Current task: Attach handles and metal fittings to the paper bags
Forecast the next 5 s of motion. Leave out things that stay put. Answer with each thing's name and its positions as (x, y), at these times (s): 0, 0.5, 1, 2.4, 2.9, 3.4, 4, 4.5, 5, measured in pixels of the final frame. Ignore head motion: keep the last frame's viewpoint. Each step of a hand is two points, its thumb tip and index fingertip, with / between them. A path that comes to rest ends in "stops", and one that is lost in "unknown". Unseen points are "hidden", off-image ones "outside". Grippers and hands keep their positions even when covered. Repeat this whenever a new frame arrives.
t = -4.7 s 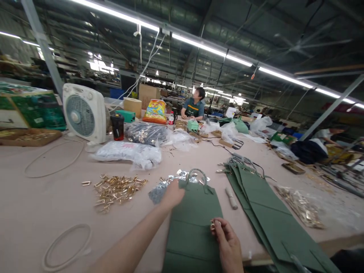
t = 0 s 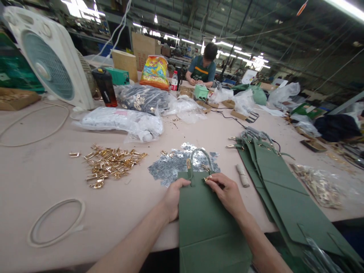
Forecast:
right hand: (208, 182)/(207, 182) (211, 183)/(207, 178) (213, 182)/(207, 178) (214, 185)/(208, 182) (213, 187)/(207, 181) (212, 186)/(205, 180) (218, 186)/(206, 179) (214, 188)/(207, 179) (211, 187)/(206, 180)

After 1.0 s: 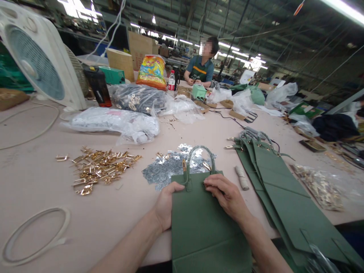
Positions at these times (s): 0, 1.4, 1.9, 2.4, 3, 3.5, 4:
left hand: (184, 187)/(198, 192) (187, 182)/(199, 192) (186, 181)/(199, 190) (186, 181)/(198, 187) (186, 181)/(199, 186) (186, 182)/(198, 186) (187, 182)/(196, 185)

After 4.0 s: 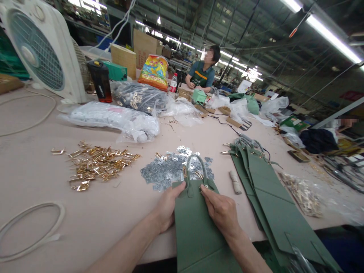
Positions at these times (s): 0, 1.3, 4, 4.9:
green bag panel with handle: (201, 234) outside (191, 261) (196, 269)
gold twist-lock fitting: (201, 189) (193, 208) hidden (186, 195)
gold U-shaped fitting: hidden hidden (147, 145) (170, 198)
left hand: (188, 183)/(196, 186) (184, 221)/(184, 205) (155, 194)/(162, 182) (157, 195)/(166, 182)
right hand: (207, 194)/(201, 187) (208, 233)/(214, 208) (143, 157)/(147, 151) (169, 205)/(172, 198)

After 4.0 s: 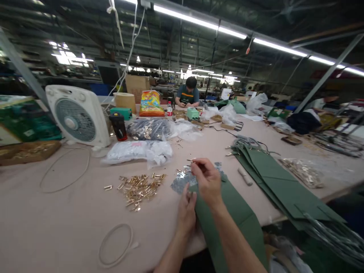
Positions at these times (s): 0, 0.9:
gold U-shaped fitting: (191, 161) (203, 193)
right hand: (192, 166)/(190, 164) (204, 196)/(203, 194)

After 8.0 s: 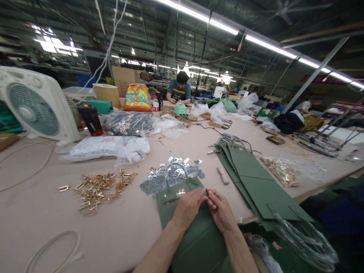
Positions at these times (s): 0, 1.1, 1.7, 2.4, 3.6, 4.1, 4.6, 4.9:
green bag panel with handle: (196, 235) (190, 231) (186, 236) (188, 233) (230, 253) (234, 254) (211, 260) (196, 254)
gold U-shaped fitting: (206, 193) (200, 190) (198, 183) (197, 184) (223, 211) hidden hidden hidden
left hand: (206, 198)/(208, 191) (195, 184)/(197, 180) (204, 170)/(201, 172) (190, 180)/(186, 184) (218, 177)/(208, 187) unknown
right hand: (210, 193)/(207, 192) (201, 190)/(201, 189) (199, 186)/(198, 185) (198, 185)/(197, 183) (254, 202)/(234, 203) (259, 206)/(231, 214) (231, 206)/(226, 185) (215, 206)/(214, 192)

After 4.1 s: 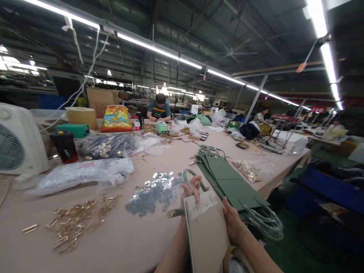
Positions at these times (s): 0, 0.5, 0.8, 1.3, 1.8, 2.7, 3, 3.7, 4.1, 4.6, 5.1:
green bag panel with handle: (207, 235) (193, 244) (182, 246) (180, 246) (177, 247) (174, 246) (175, 244) (179, 231) (178, 230) (179, 238) (177, 246)
small silver backing plate: hidden hidden hidden hidden hidden hidden hidden hidden hidden (173, 182) (171, 204)
right hand: (223, 196)/(207, 209) (205, 202)/(202, 187) (194, 206)/(194, 195) (190, 208)/(189, 203) (177, 214)/(172, 211) (174, 213)/(170, 213) (174, 213)/(170, 214) (188, 190)/(187, 187) (175, 179)/(174, 179) (173, 184)/(173, 184) (173, 202)/(173, 205)

